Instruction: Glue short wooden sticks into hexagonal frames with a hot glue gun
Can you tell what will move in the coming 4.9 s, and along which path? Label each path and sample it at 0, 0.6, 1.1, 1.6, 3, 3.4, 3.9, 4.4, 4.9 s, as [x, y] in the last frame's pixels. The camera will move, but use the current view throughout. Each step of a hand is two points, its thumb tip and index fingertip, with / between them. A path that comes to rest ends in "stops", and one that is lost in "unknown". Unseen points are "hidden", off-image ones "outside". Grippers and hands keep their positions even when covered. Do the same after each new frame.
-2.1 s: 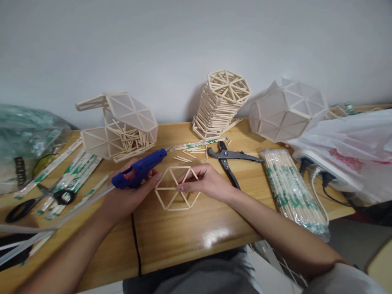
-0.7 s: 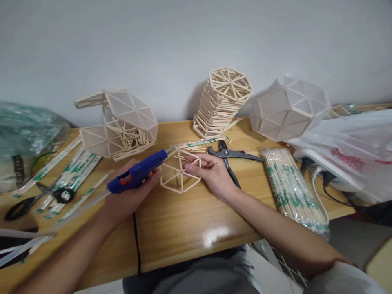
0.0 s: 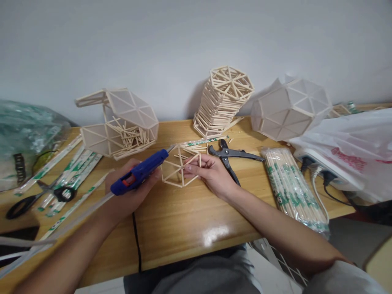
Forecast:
blue hot glue gun: [140, 172] [151, 177] stops
hexagonal wooden stick frame: [181, 167] [186, 159] [185, 159] stops
left hand: [156, 171]/[149, 172] [162, 179]/[148, 187] [163, 178]/[148, 188] stops
right hand: [184, 167]/[185, 164] [190, 159]/[190, 156] [189, 160]/[189, 158] stops

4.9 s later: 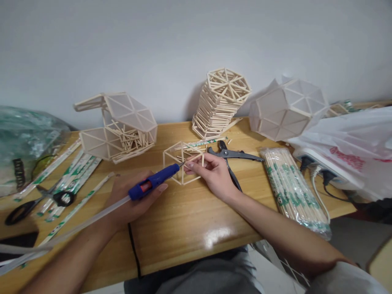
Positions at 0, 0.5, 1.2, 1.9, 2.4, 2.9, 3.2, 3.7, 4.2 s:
blue hot glue gun: [153, 181] [153, 181] [127, 172] [121, 167] [122, 166] [144, 177] [150, 178] stops
hexagonal wooden stick frame: [183, 163] [184, 163] [184, 160] [176, 171] [173, 164] [184, 157] stops
left hand: [163, 183]/[150, 192] [163, 182]/[150, 192] [144, 170]/[142, 173] [156, 170]/[139, 175] [153, 165]/[139, 173] [160, 176]/[153, 179] [163, 178]/[152, 185] [164, 180]/[157, 183] [166, 180]/[155, 185]
right hand: [186, 163]/[187, 163] [187, 163]/[188, 163] [189, 165]/[189, 163] [187, 173]/[191, 152] [190, 172]/[184, 164] [185, 164]/[191, 160] [185, 165]/[189, 163] stops

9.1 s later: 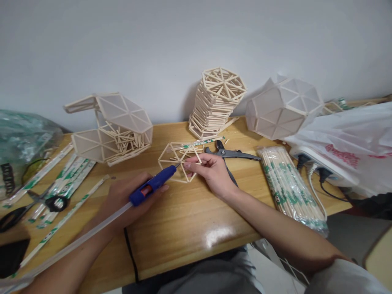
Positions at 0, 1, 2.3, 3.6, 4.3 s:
blue hot glue gun: [152, 185] [126, 172] [128, 167] [135, 173] [144, 173]
hexagonal wooden stick frame: [180, 162] [175, 169] [171, 172] [253, 66] [226, 83]
left hand: [164, 185]/[152, 191] [146, 168]/[139, 169] [152, 170]/[141, 176] [148, 172]/[141, 180] [150, 173]/[145, 181]
right hand: [182, 166]/[185, 164] [178, 175]/[182, 169] [179, 174]/[184, 154] [239, 76]/[237, 68] [225, 82]/[220, 79]

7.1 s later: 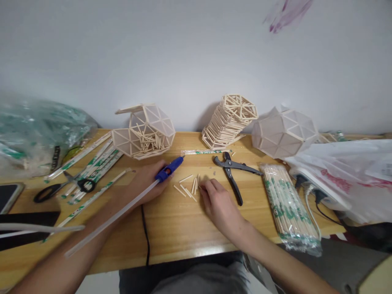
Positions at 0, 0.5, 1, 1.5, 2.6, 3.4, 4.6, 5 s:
bunch of short wooden sticks: [190, 186] [185, 184] [184, 176] [193, 174] stops
short wooden stick: hidden hidden [188, 180] [194, 177] [198, 171] [198, 171] [202, 164] [201, 165]
left hand: [172, 173]/[166, 175] [171, 173]/[168, 173] [167, 171]/[164, 172] [170, 170]/[165, 171] [171, 171]/[162, 183] [170, 172]/[160, 180] [171, 172]/[161, 174] [154, 186]/[156, 177]
right hand: [205, 189]/[198, 190] [188, 193]/[184, 186] [191, 180]/[188, 179] [191, 180]/[196, 178] [196, 173]/[193, 172] [196, 173]/[193, 172] [202, 167]/[198, 166] [200, 168]/[198, 167]

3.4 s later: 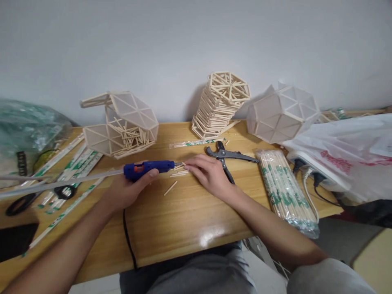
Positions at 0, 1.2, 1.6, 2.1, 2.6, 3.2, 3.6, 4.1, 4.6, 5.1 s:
short wooden stick: [187, 165] [191, 158] [191, 159] [190, 160] [186, 165] stops
short wooden stick: [170, 188] [170, 188] [170, 188] [170, 188] [174, 186] [172, 168] stops
left hand: [156, 170]/[147, 179] [157, 169]/[147, 173] [142, 185]/[143, 175] [153, 174]/[147, 178] [170, 183]/[170, 187] [165, 172]/[166, 172] stops
right hand: [185, 168]/[181, 167] [191, 161]/[186, 160] [189, 161]/[187, 161] [188, 162]/[186, 162] [185, 167]/[182, 166] [184, 172]/[176, 171] [182, 172]/[174, 171] stops

